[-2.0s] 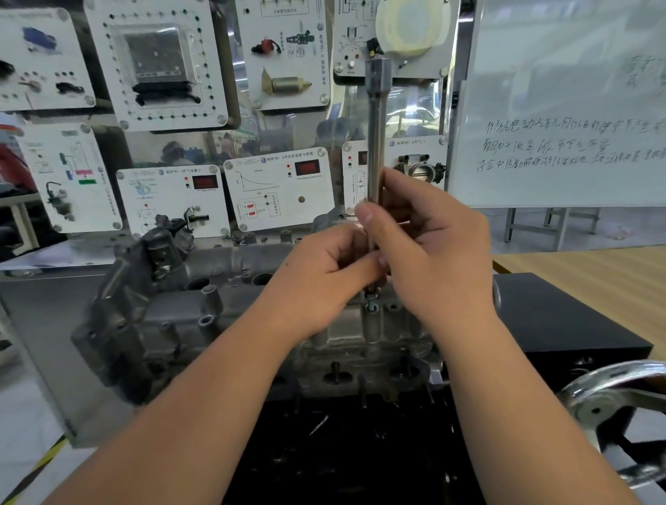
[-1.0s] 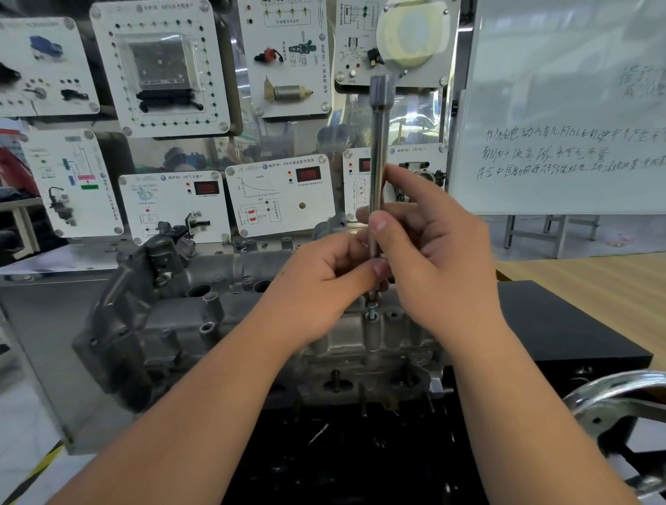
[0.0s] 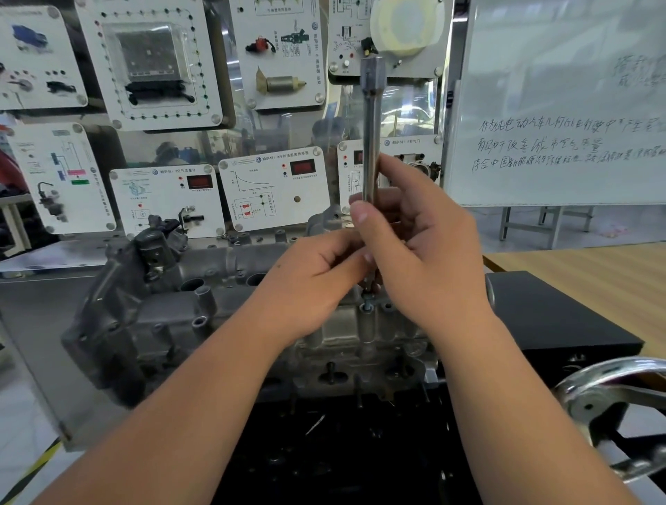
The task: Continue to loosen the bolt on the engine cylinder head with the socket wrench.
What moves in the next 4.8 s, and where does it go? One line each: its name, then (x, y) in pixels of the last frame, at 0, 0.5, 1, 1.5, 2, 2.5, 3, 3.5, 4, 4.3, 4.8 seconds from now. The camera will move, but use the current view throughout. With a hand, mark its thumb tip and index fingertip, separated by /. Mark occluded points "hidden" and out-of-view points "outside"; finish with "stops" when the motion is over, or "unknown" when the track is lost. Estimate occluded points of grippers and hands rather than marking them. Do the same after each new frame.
left hand: (378, 240)/(388, 252) (379, 241)/(382, 250) (380, 247)/(379, 249) (380, 251)/(377, 248) (381, 252)/(377, 246) (380, 258)/(375, 255) (379, 262)/(366, 257) (382, 262)/(379, 252) (385, 260)/(374, 261) (378, 255)/(380, 252) (373, 259)/(372, 251)
right hand: (361, 202)/(369, 153) (367, 194)/(370, 153) (359, 200)/(363, 166) (353, 202)/(362, 161) (359, 200)/(361, 164) (366, 197)/(358, 195) (366, 199)/(359, 176) (369, 197)/(359, 174) (375, 196)/(372, 160) (359, 197)/(361, 166) (357, 199)/(357, 174)

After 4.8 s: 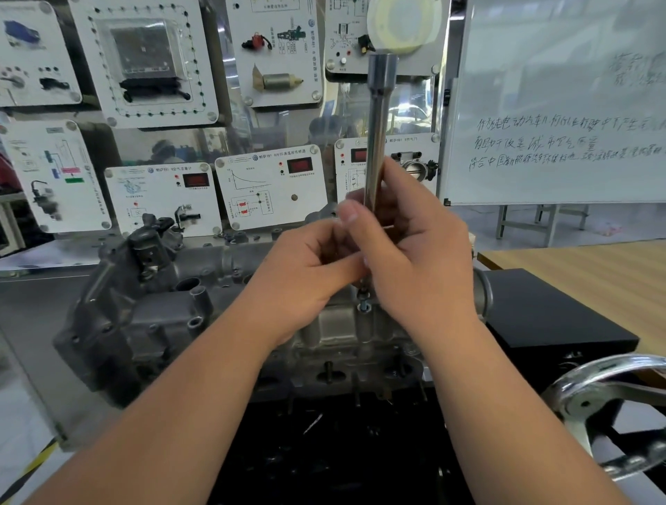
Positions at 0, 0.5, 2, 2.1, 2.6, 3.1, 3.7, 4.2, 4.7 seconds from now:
long steel socket extension bar: (374, 173) (364, 173) (367, 172) (372, 171) (375, 173) (376, 174) (373, 174) (372, 174) (357, 176)
left hand: (371, 257)/(369, 249) (370, 259)/(371, 251) (370, 242)/(384, 249) (375, 248)/(384, 250) (377, 250)/(383, 250) (379, 252)/(381, 253) (380, 249)/(389, 247) (381, 252)/(381, 249) (371, 254)/(386, 239)
right hand: (354, 197)/(354, 171) (356, 198)/(360, 157) (369, 198)/(374, 147) (362, 195)/(368, 151) (356, 196)/(364, 161) (355, 196)/(361, 164) (366, 199)/(361, 181) (371, 197)/(363, 179) (362, 203)/(354, 170)

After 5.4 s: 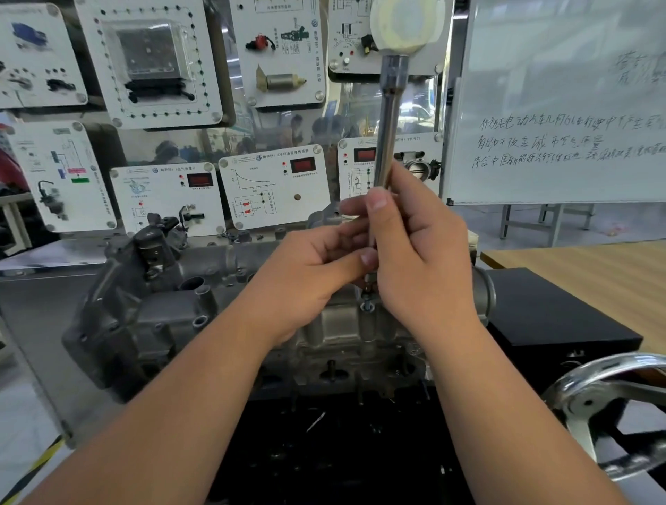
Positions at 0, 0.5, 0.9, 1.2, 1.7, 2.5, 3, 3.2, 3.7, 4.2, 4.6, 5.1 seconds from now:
long steel socket extension bar: (382, 174) (374, 173) (374, 173) (384, 174) (361, 174) (366, 173) (381, 173) (387, 173) (372, 173) (379, 174) (369, 174) (379, 174)
left hand: (376, 252)/(396, 240) (377, 246)/(387, 248) (373, 247)/(389, 243) (383, 256)/(387, 254) (381, 259)/(383, 245) (374, 251)/(379, 246) (378, 254)/(383, 251) (381, 254)/(391, 243) (377, 250)/(387, 240) (378, 252)/(398, 240) (384, 253)/(379, 258) (377, 252)/(389, 247)
right hand: (375, 188)/(355, 180) (369, 195)/(372, 150) (377, 194)/(375, 149) (371, 196)/(358, 206) (360, 202)/(364, 166) (357, 198)/(355, 174) (360, 196)/(362, 172) (379, 197)/(361, 186) (374, 200)/(373, 162) (375, 197)/(355, 175) (369, 199)/(371, 169) (374, 199)/(358, 195)

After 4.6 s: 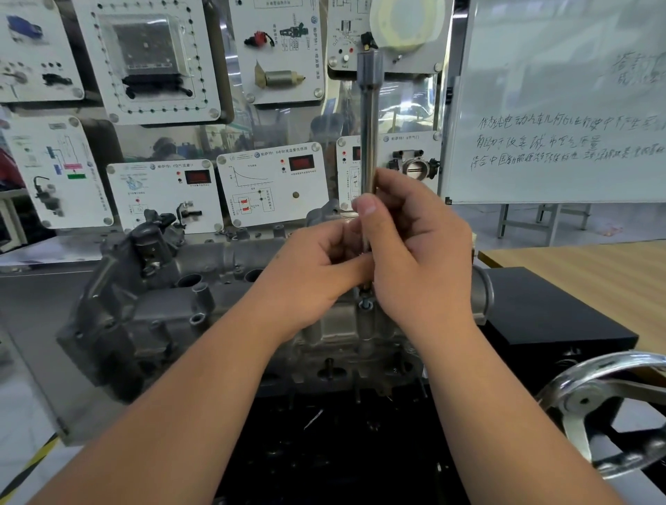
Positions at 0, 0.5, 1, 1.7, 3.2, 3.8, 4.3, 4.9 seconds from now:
long steel socket extension bar: (368, 171) (378, 171) (365, 172) (383, 169) (379, 169) (365, 170) (377, 170) (383, 169)
left hand: (382, 251)/(377, 255) (375, 249)/(387, 245) (372, 247)/(383, 244) (376, 254)/(379, 242) (378, 258)/(373, 253) (376, 252)/(378, 249) (369, 247)/(387, 239) (375, 256)/(377, 245)
right hand: (368, 196)/(370, 166) (373, 196)/(357, 192) (373, 198)/(368, 162) (361, 195)/(363, 163) (359, 196)/(358, 188) (366, 199)/(373, 157) (378, 196)/(373, 161) (358, 199)/(357, 178)

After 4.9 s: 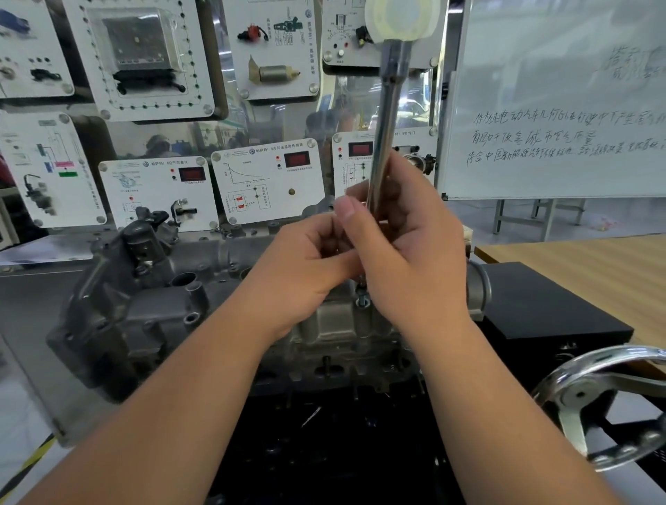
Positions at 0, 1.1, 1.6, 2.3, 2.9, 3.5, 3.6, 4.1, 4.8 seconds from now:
long steel socket extension bar: (379, 163) (376, 163) (363, 165) (365, 165) (372, 164) (379, 165) (376, 165) (365, 166) (366, 163)
left hand: (372, 252)/(373, 240) (370, 244)/(389, 240) (373, 249)/(388, 233) (372, 250)/(374, 246) (369, 247)/(384, 237) (372, 252)/(374, 233) (376, 258)/(371, 238) (377, 255)/(371, 233) (374, 243)/(371, 218)
right hand: (353, 193)/(352, 173) (376, 189)/(363, 161) (366, 192)/(372, 139) (361, 194)/(358, 171) (372, 189)/(347, 186) (367, 186)/(358, 168) (357, 189)/(347, 197) (354, 194)/(342, 199) (369, 193)/(353, 179)

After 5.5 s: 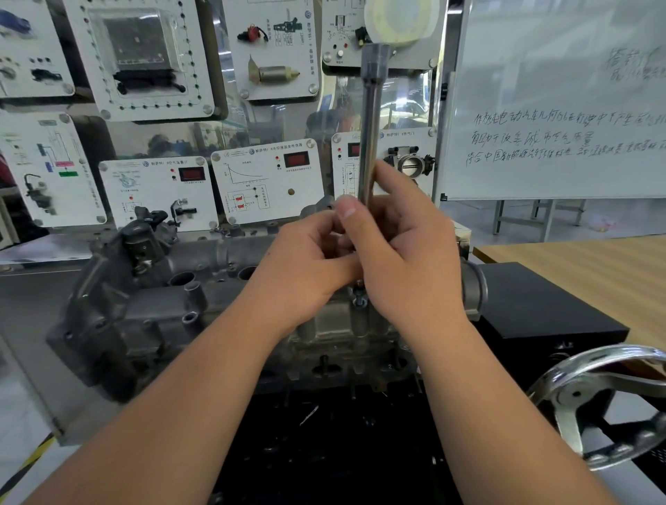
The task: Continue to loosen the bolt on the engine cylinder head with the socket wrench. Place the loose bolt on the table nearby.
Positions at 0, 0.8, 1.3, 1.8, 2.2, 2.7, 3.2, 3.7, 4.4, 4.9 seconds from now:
long steel socket extension bar: (366, 166) (366, 164) (370, 165) (349, 167) (292, 147) (287, 174) (290, 175) hidden hidden hidden
long dark steel bolt: (360, 297) (358, 296) (360, 296) (358, 295) (359, 290) (355, 285) (371, 250) hidden hidden hidden
left hand: (372, 256)/(377, 227) (372, 251)/(375, 225) (371, 246)/(376, 221) (373, 235)/(373, 250) (335, 205)/(357, 224) (323, 196)/(337, 220) (332, 197)/(343, 225) unknown
right hand: (348, 195)/(346, 174) (364, 192)/(349, 203) (365, 191)/(351, 172) (362, 196)/(343, 192) (384, 202)/(372, 235) (348, 288)/(342, 274) (382, 223)/(383, 209) unknown

